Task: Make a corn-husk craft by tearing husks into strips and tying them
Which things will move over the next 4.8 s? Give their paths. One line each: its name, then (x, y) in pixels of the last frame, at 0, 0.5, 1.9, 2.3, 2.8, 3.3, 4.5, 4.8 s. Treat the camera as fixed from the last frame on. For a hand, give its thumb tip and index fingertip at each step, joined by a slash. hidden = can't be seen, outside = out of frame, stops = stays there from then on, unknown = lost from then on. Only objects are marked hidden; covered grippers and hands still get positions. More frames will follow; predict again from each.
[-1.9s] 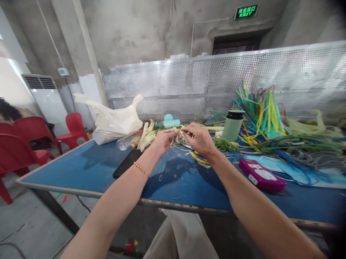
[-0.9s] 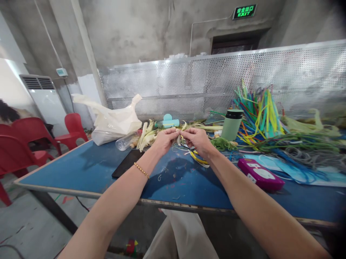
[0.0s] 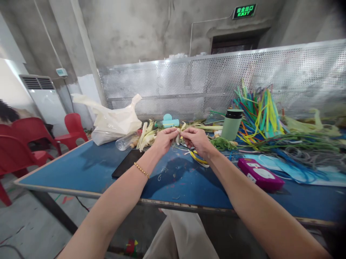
right hand: (179, 133)/(183, 136) (179, 133)/(182, 136) (178, 139)/(174, 136) (180, 132)/(180, 134) (181, 130)/(184, 133) (180, 130)/(185, 134) (183, 132)/(184, 132) (180, 132)/(182, 135)

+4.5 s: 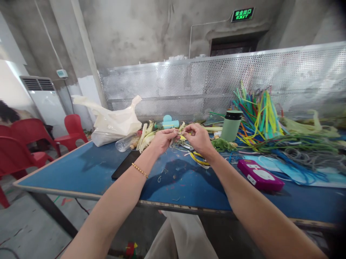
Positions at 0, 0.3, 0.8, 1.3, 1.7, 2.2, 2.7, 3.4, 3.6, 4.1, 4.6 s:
right hand: (183, 133)/(184, 133) (180, 133)/(182, 136) (177, 133)/(182, 137) (178, 134)/(183, 138) (179, 135)/(181, 139) (177, 138)/(176, 139) (180, 131)/(182, 133) (177, 134)/(182, 136) (177, 134)/(183, 137) (177, 136)/(181, 139) (183, 133)/(184, 134)

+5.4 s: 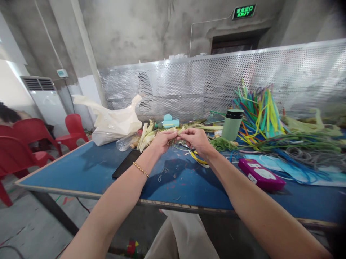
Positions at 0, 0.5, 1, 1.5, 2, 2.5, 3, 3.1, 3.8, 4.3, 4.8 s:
left hand: (180, 135)/(179, 132) (180, 134)/(179, 132) (181, 134)/(180, 132) (182, 133)/(180, 132) (182, 135)/(181, 132) (185, 143)/(185, 140) (183, 135)/(180, 133) (183, 137)/(180, 134) (180, 134)/(178, 133) (184, 133)/(180, 133) (185, 137)/(183, 137)
right hand: (180, 135)/(181, 136) (179, 135)/(181, 137) (180, 136)/(181, 139) (179, 135)/(181, 139) (183, 135)/(184, 136) (183, 132)/(184, 133) (182, 134)/(181, 136) (184, 133)/(182, 136) (186, 131)/(187, 131) (181, 130)/(181, 134) (183, 131)/(185, 136)

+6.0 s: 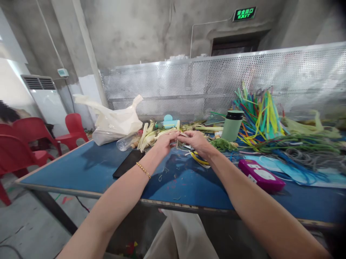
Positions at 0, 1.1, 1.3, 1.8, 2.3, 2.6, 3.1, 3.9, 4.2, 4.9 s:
small tied corn-husk piece: (176, 132) (175, 132) (175, 132) (175, 133) (175, 134) (179, 135) (181, 134) (181, 137) stops
small metal thread snips: (183, 135) (183, 135) (182, 134) (182, 135) (181, 137) (188, 146) stops
left hand: (181, 134)/(180, 133) (179, 134)/(177, 133) (178, 133)/(177, 132) (177, 133)/(176, 132) (178, 133)/(175, 134) (183, 135)/(181, 136) (182, 137)/(181, 136) (183, 138)/(181, 138) stops
right hand: (176, 137)/(180, 141) (177, 138)/(181, 142) (177, 137)/(178, 140) (176, 137)/(180, 142) (174, 140)/(177, 143) (179, 132)/(181, 136) (181, 132)/(184, 137) (183, 133)/(184, 136) stops

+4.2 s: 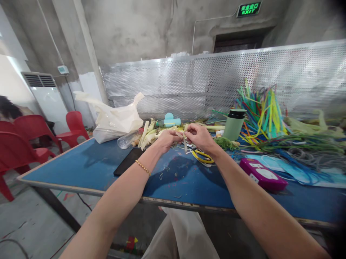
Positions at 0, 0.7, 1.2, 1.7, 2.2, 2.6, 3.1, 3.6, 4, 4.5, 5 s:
small tied corn-husk piece: (184, 136) (184, 135) (183, 134) (182, 134) (174, 128) (171, 128) (178, 148) (183, 153) (182, 156) stops
wide pale corn husk: hidden hidden hidden hidden hidden hidden hidden hidden hidden (167, 131) (171, 126)
left hand: (186, 140)/(184, 138) (186, 138)/(184, 137) (184, 138)/(183, 137) (186, 137)/(183, 137) (178, 127)/(177, 128) (175, 128)/(174, 128) (181, 146)/(179, 146) (183, 154)/(182, 155) (185, 147)/(182, 147) (155, 138)/(156, 136) (167, 135)/(166, 135)
right hand: (184, 134)/(187, 135) (184, 133)/(186, 135) (187, 128)/(187, 125) (182, 132)/(184, 136) (189, 127)/(189, 130) (201, 125)/(198, 127) (206, 127)/(203, 130) (192, 137)/(190, 139) stops

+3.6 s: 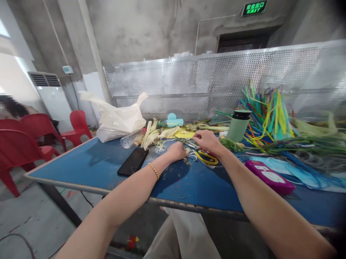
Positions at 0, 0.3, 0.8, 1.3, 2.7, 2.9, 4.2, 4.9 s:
wide pale corn husk: hidden hidden (170, 132) (174, 126) (200, 132) (199, 132) (184, 125) (183, 129)
left hand: (185, 155)/(185, 155) (188, 148)/(185, 148) (158, 138)/(158, 136) (170, 135)/(169, 136) (149, 139)/(149, 135) unknown
right hand: (195, 138)/(193, 140) (196, 136)/(193, 138) (196, 136)/(193, 137) (193, 136)/(192, 139) (200, 123)/(202, 128) (200, 124)/(202, 128) (181, 132)/(181, 132) (182, 132)/(186, 133)

